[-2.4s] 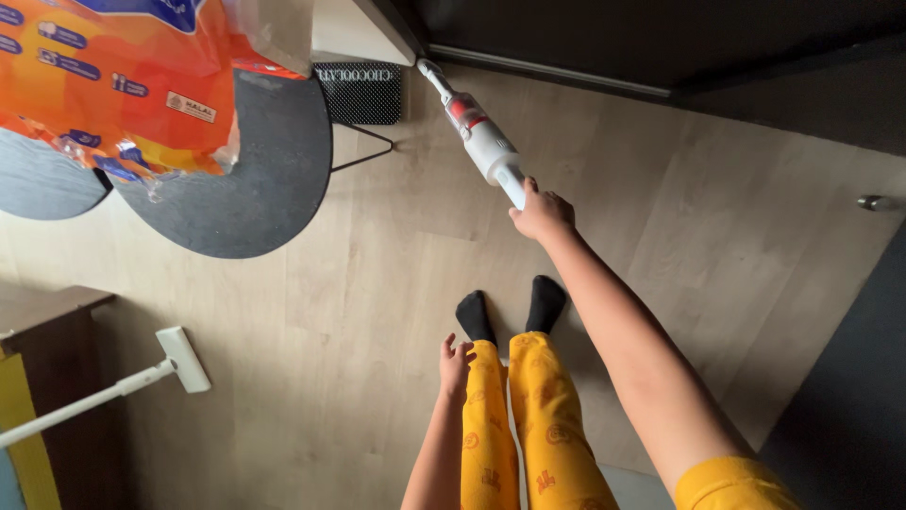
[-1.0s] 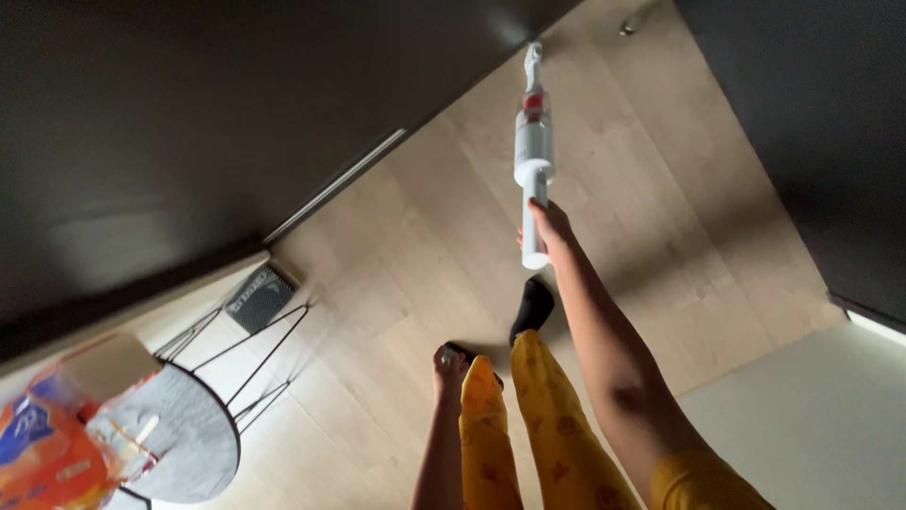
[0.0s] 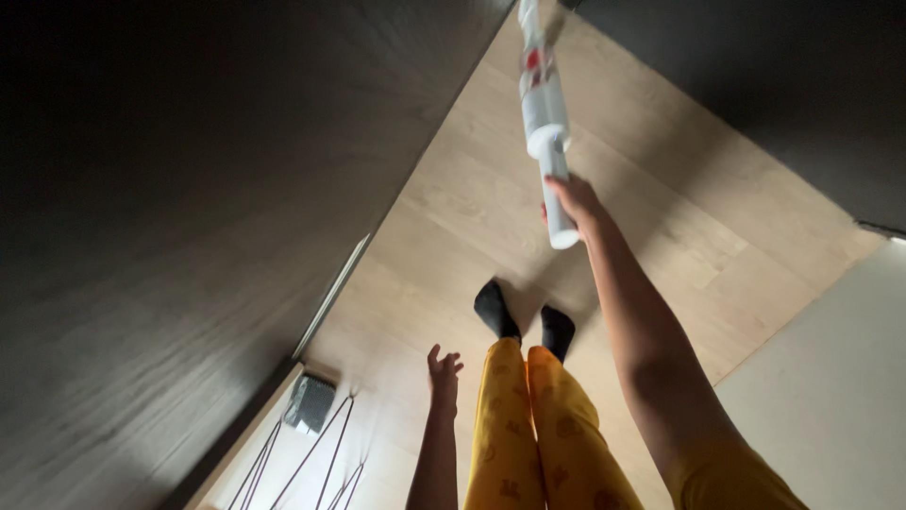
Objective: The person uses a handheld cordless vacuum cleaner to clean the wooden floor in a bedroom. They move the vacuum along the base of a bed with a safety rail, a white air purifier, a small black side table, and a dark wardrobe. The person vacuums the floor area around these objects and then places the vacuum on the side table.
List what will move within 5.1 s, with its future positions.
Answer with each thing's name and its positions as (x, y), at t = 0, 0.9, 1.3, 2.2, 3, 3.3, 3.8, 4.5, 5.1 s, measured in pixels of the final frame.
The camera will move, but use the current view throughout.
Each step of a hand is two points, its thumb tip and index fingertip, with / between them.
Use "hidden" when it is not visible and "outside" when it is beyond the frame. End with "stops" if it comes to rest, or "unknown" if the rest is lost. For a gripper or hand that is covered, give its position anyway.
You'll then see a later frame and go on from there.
white and red handheld vacuum: (545, 116) (551, 95) (553, 100) (549, 111) (519, 81) (526, 83) (619, 129) (574, 90) (524, 72)
white brush nozzle attachment: (529, 20) outside (541, 0) (532, 14) (540, 5) (542, 1) (585, 37) outside outside
left hand: (452, 352)/(438, 342) (469, 341)/(453, 331) (485, 341)/(469, 331) (472, 340)/(455, 329) (458, 350)/(443, 340) (454, 353)/(439, 343) (463, 352)/(449, 341) (471, 352)/(455, 342) (461, 352)/(445, 342)
right hand: (544, 177)/(546, 178) (548, 164)/(551, 158) (564, 159)/(550, 171) (555, 173)/(553, 167) (494, 118)/(500, 117) (498, 122)/(519, 116) (622, 199)/(634, 172) (567, 162)/(597, 129) (532, 117)/(503, 127)

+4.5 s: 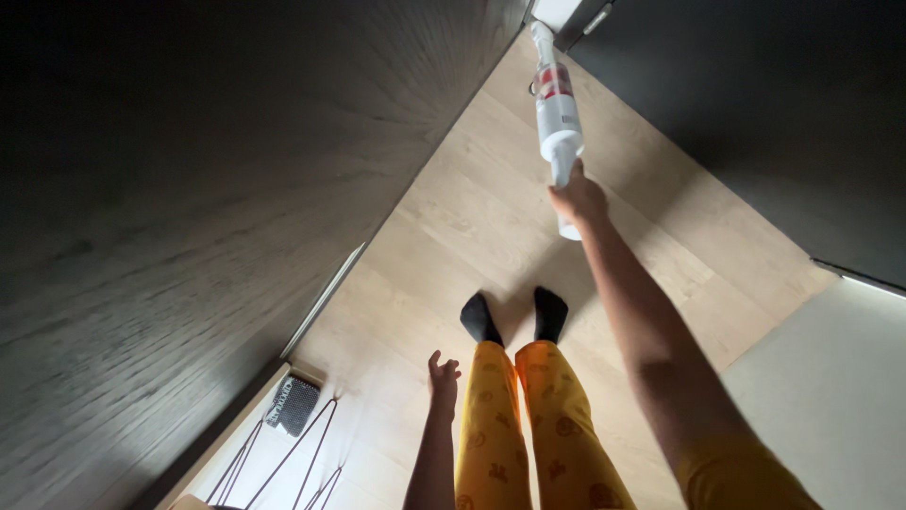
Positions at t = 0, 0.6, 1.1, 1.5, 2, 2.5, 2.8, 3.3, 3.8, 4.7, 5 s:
white and red handheld vacuum: (559, 125) (515, 107) (520, 139) (521, 118) (538, 139) (524, 128) (526, 143) (535, 138) (532, 137) (537, 208) (540, 250)
white brush nozzle attachment: (544, 44) (535, 41) (521, 57) (532, 45) (529, 55) (522, 42) (524, 54) (522, 51) (521, 52) (516, 124) (510, 167)
right hand: (550, 188)/(578, 160) (521, 146)/(495, 153) (529, 192)/(512, 198) (525, 164)/(507, 175) (551, 186)/(535, 196) (523, 180)/(522, 173) (533, 192)/(519, 195) (540, 191)/(539, 181) (545, 186)/(530, 203) (544, 271)/(562, 248) (556, 306)/(556, 290)

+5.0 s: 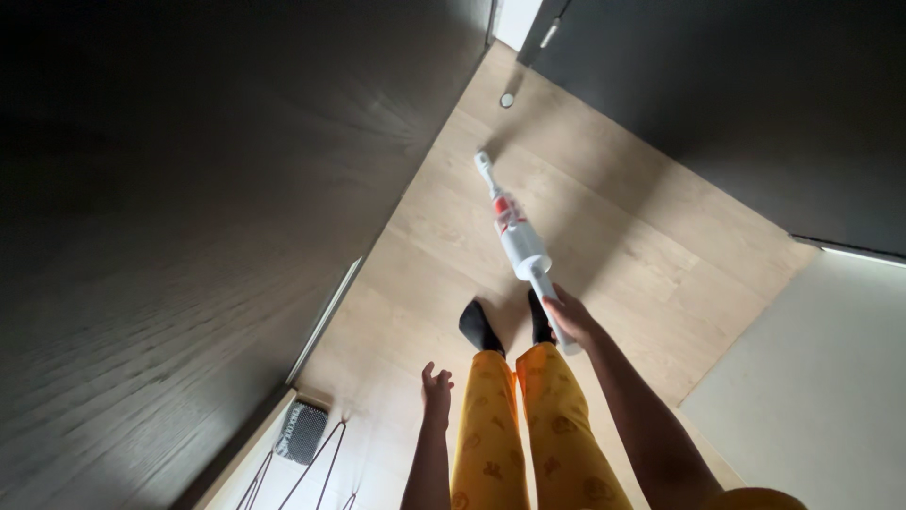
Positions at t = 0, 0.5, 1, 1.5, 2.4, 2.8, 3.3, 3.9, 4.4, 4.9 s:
white and red handheld vacuum: (524, 248) (535, 221) (635, 244) (716, 319) (800, 356) (828, 342) (825, 353) (825, 357) (808, 345) (752, 396)
white brush nozzle attachment: (487, 173) (499, 150) (635, 165) (760, 256) (861, 308) (888, 293) (883, 298) (890, 307) (876, 301) (821, 357)
left hand: (447, 367)/(433, 358) (454, 368)/(441, 356) (457, 369)/(442, 356) (484, 358)/(470, 341) (578, 405)/(564, 393) (581, 407)/(558, 386) (595, 402)/(577, 382) (591, 400)/(571, 377) (580, 387)/(564, 364) (578, 386)/(562, 362)
right hand: (545, 299)/(544, 284) (552, 276)/(560, 260) (633, 299)/(646, 290) (688, 357)/(688, 357) (778, 394)/(762, 383) (813, 385)/(781, 375) (804, 398)/(796, 388) (798, 396)/(791, 386) (778, 378)/(773, 375) (723, 428)/(710, 418)

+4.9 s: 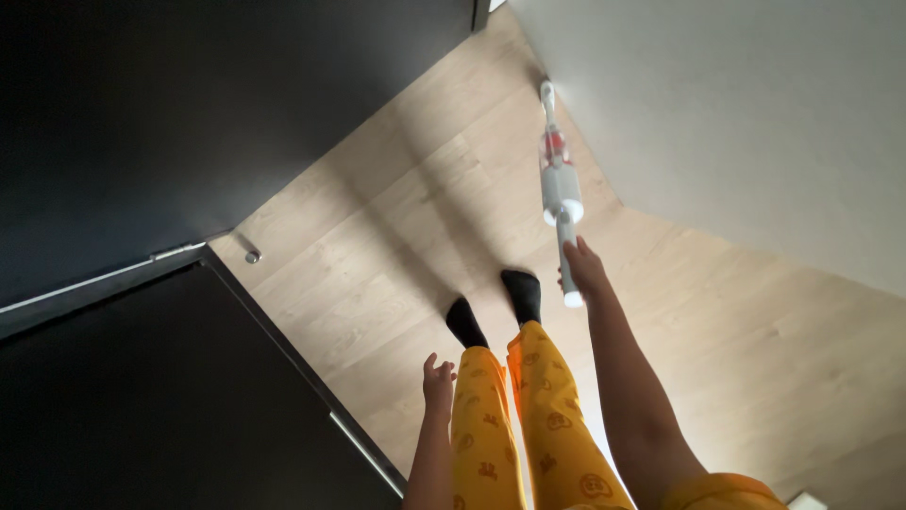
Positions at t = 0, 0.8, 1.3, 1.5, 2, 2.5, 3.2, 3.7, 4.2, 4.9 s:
white and red handheld vacuum: (561, 190) (582, 293) (540, 242) (534, 182) (519, 105) (535, 138) (527, 133) (479, 154) (410, 244) (489, 279)
white brush nozzle attachment: (548, 105) (606, 230) (536, 161) (524, 105) (500, 30) (508, 53) (500, 51) (459, 77) (359, 181) (450, 206)
left hand: (448, 360)/(435, 351) (433, 371)/(420, 358) (442, 370)/(430, 359) (448, 369)/(435, 359) (462, 353)/(449, 346) (466, 347)/(453, 342) (455, 360)/(442, 354) (456, 365)/(444, 358) (430, 386)/(419, 378) (423, 393)/(413, 382)
right hand: (567, 243)/(570, 236) (570, 333)/(558, 334) (537, 308)/(543, 283) (544, 243)/(541, 237) (534, 155)/(525, 164) (545, 201)/(548, 188) (538, 189)/(538, 179) (487, 210)/(488, 203) (436, 298)/(442, 274) (504, 343)/(512, 317)

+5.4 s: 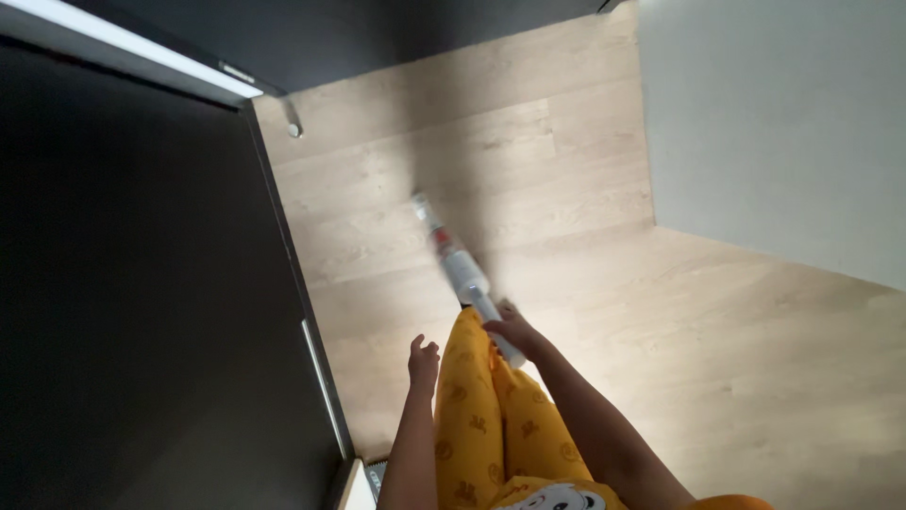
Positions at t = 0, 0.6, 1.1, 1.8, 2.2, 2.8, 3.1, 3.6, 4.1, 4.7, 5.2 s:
white and red handheld vacuum: (464, 275) (472, 319) (468, 332) (468, 351) (529, 404) outside outside outside outside outside outside
white brush nozzle attachment: (426, 213) (428, 263) (420, 245) (413, 160) (529, 123) outside outside outside outside (790, 467) outside
left hand: (437, 340)/(424, 330) (436, 385)/(427, 377) (459, 341)/(446, 337) (468, 354)/(470, 321) (548, 462)/(545, 383) outside/(687, 499) outside outside outside outside outside
right hand: (486, 325)/(487, 316) (499, 371)/(499, 353) (507, 415)/(502, 400) (491, 434)/(477, 417) (532, 484)/(512, 448) outside outside outside outside/(647, 484) outside outside

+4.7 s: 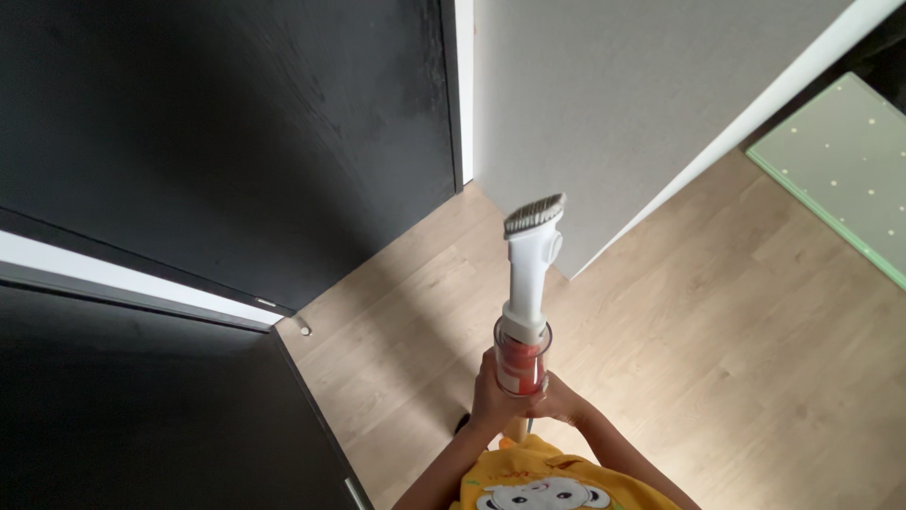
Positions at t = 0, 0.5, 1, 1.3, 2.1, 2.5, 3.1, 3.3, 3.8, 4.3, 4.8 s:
white and red handheld vacuum: (521, 374) (539, 387) (579, 413) (639, 402) (759, 448) (739, 467) outside outside outside outside outside
white brush nozzle attachment: (528, 272) (564, 301) (688, 392) (752, 352) outside outside outside outside outside outside outside
left hand: (544, 390)/(510, 348) (561, 410)/(528, 361) (597, 434)/(583, 376) (653, 427)/(639, 364) (905, 384)/(901, 348) outside outside outside outside outside outside
right hand: (517, 411)/(508, 382) (532, 427)/(522, 391) (563, 433)/(556, 406) (614, 428)/(611, 378) (667, 461)/(676, 453) (643, 458)/(652, 457) outside outside outside outside outside

